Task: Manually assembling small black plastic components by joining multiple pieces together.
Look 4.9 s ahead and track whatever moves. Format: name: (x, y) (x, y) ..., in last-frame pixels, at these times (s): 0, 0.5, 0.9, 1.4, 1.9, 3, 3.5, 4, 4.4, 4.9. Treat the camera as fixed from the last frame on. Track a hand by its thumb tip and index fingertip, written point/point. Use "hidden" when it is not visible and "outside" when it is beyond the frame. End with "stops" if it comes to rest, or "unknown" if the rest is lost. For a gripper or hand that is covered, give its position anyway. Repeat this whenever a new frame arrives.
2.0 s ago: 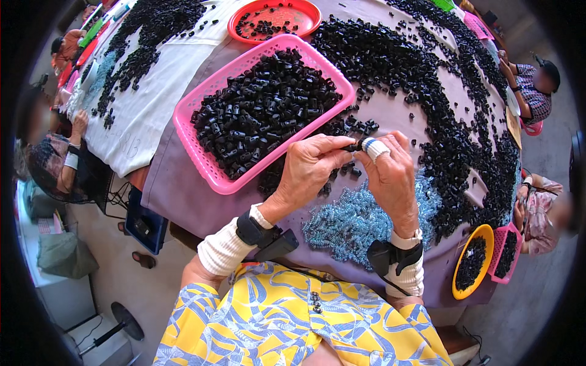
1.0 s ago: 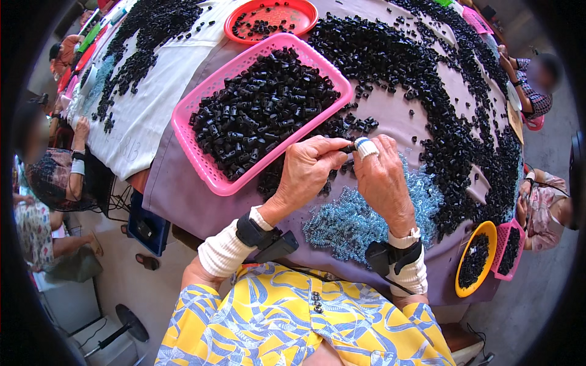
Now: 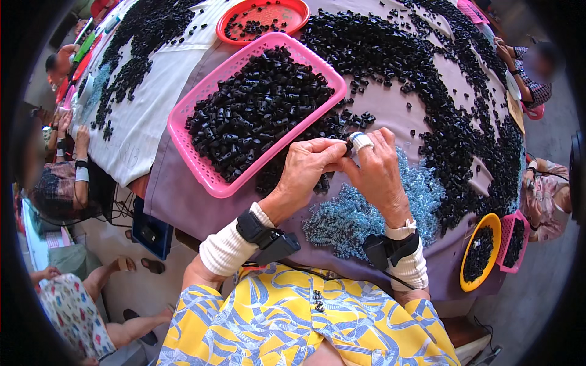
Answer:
black plastic cap: (349, 151) (348, 151) (347, 153) (344, 155) (348, 156) (306, 114) hidden hidden hidden hidden
left hand: (339, 147)/(345, 146) (336, 145)/(350, 153) (337, 147)/(353, 156) (335, 148)/(346, 156) (341, 147)/(351, 159) (290, 108)/(308, 115) (261, 103)/(278, 117) (341, 158)/(345, 155) (336, 144)/(335, 136) (329, 147)/(334, 144)
right hand: (339, 158)/(354, 148) (341, 159)/(355, 152) (341, 163)/(356, 159) (340, 165)/(354, 161) (343, 165)/(356, 160) (388, 139)/(391, 135) (371, 147)/(377, 137) (364, 166)/(366, 161) (364, 166)/(365, 163) (370, 165)/(371, 160)

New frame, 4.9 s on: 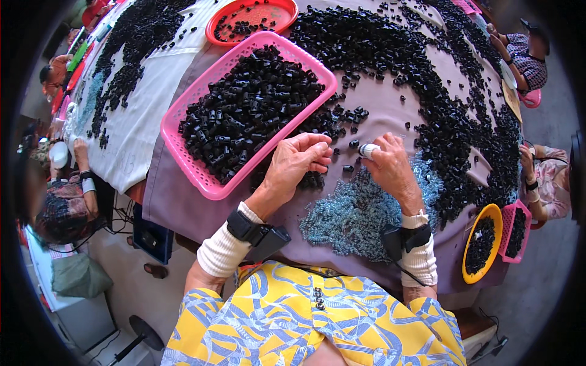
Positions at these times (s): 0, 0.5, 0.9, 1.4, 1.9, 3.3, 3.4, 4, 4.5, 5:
small black plastic insert: (329, 148) (338, 151) (344, 151) (327, 149) (328, 142) (310, 150) (310, 149) (315, 149) (318, 148) (320, 148)
black plastic cap: (353, 144) (354, 144) (351, 152) (468, 188) (477, 240) hidden hidden hidden hidden hidden
left hand: (323, 144)/(329, 140) (331, 148)/(337, 146) (344, 154)/(346, 146) (322, 142)/(329, 135) (324, 138)/(332, 127) (309, 154)/(312, 138) (309, 154)/(313, 139) (314, 154)/(317, 143) unknown
right hand: (366, 160)/(367, 155) (360, 148)/(362, 140) (349, 160)/(356, 148) (461, 193)/(469, 185) (474, 243)/(478, 238) (365, 156)/(370, 154) (364, 155)/(368, 153) (362, 164)/(367, 160) (357, 162)/(362, 155) (377, 151)/(379, 145)

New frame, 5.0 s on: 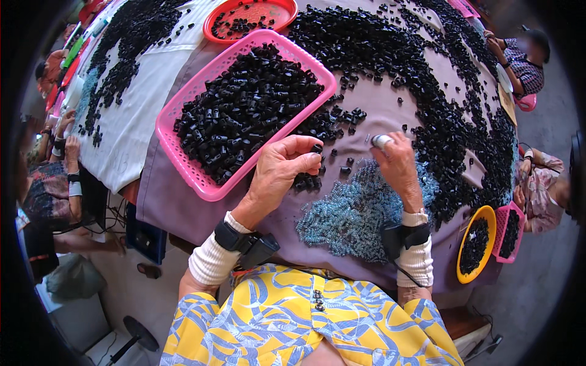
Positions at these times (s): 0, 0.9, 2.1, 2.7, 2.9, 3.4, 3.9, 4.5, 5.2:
small black plastic insert: (317, 149) (334, 151) (336, 145) (337, 141) (334, 141) (330, 141) (325, 140) (322, 138) (334, 139)
left hand: (316, 156)/(319, 144) (332, 158)/(334, 146) (334, 156)/(338, 139) (334, 150)/(337, 135) (333, 148)/(337, 135) (329, 147)/(331, 135) (323, 145)/(326, 134) (321, 143)/(323, 134) (334, 145)/(337, 135)
right hand: (372, 152)/(374, 146) (349, 153)/(355, 148) (346, 146)/(357, 141) (366, 134)/(372, 133) (364, 160)/(364, 156) (352, 160)/(354, 155) (344, 156)/(344, 153) (339, 158)/(342, 151) (344, 155)/(352, 147)

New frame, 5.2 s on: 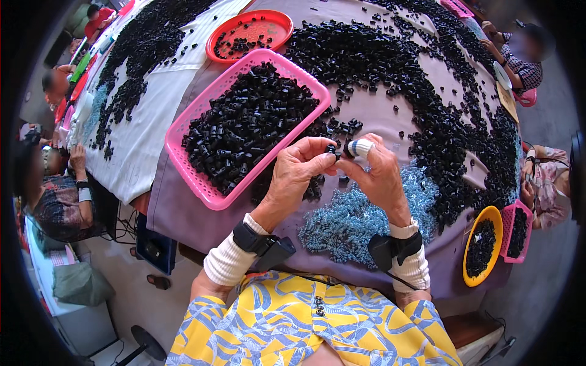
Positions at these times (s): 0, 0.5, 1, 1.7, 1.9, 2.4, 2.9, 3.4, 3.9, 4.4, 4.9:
small black plastic insert: (331, 149) (333, 147) (336, 150) (343, 151) (342, 151) (343, 151) (340, 151) (341, 155) hidden hidden hidden
black plastic cap: (337, 156) (342, 156) (345, 158) (351, 147) (348, 150) (348, 150) (347, 150) (345, 154) (343, 152) (344, 156) (344, 157)
left hand: (330, 154)/(333, 145) (331, 152)/(336, 141) (334, 155)/(338, 144) (341, 159)/(341, 145) (340, 159)/(341, 145) (335, 158)/(341, 145) (334, 158)/(342, 144) (336, 164)/(341, 148) (337, 156)/(341, 148) (335, 150)/(346, 158) (333, 150)/(349, 158)
right hand: (341, 164)/(348, 155) (338, 163)/(348, 152) (344, 165)/(353, 155) (352, 153)/(361, 145) (350, 154)/(357, 147) (351, 156)/(357, 149) (352, 156)/(354, 148) (353, 164)/(351, 156) (340, 165)/(350, 156) (336, 166)/(351, 156) (340, 164)/(353, 160)

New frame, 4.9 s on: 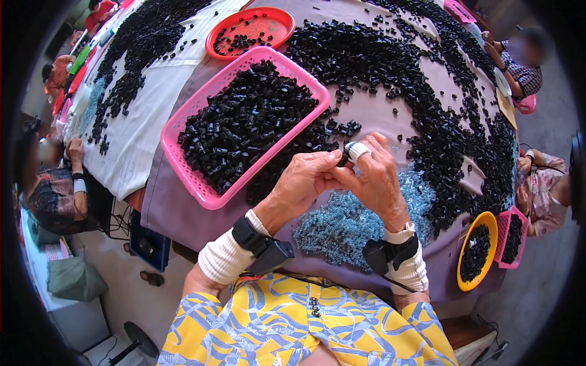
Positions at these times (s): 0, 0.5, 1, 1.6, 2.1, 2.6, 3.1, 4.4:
black plastic cap: (342, 159) (332, 145) (273, 120) hidden hidden hidden hidden hidden
left hand: (332, 152)/(347, 160) (321, 138)/(338, 148) (256, 115)/(280, 122) (297, 138)/(312, 141) (339, 168)/(344, 163) (325, 156)/(334, 156) (326, 159)/(337, 157) (325, 161)/(330, 155)
right hand: (338, 166)/(352, 163) (346, 158)/(360, 151) (356, 169)/(358, 163) (344, 185)/(345, 176) (345, 179)/(352, 167) (360, 174)/(358, 169) (351, 166)/(354, 158) (349, 173)/(355, 164)

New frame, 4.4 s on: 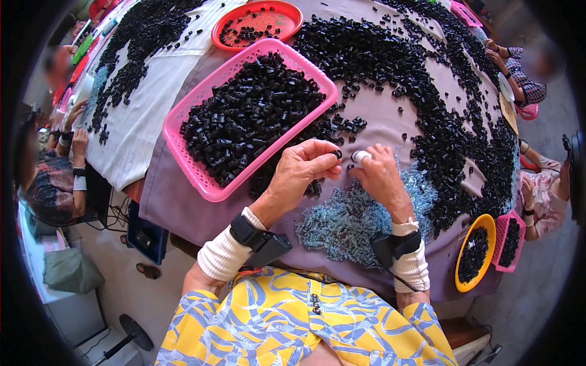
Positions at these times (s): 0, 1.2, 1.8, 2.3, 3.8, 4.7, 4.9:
small black plastic insert: (338, 154) (343, 150) (348, 151) stops
black plastic cap: (350, 167) (355, 147) (354, 151) stops
left hand: (330, 156)/(335, 150) (345, 158)/(346, 144) (346, 160)/(347, 146) (345, 164)/(349, 149) (346, 164)/(354, 153) (345, 161)/(352, 151) (343, 162)/(350, 150)
right hand: (352, 169)/(359, 161) (357, 156)/(364, 148) (358, 156)/(360, 150) (360, 162)/(360, 155) (363, 165)/(362, 154) (362, 161)/(362, 159) (357, 164)/(359, 160)

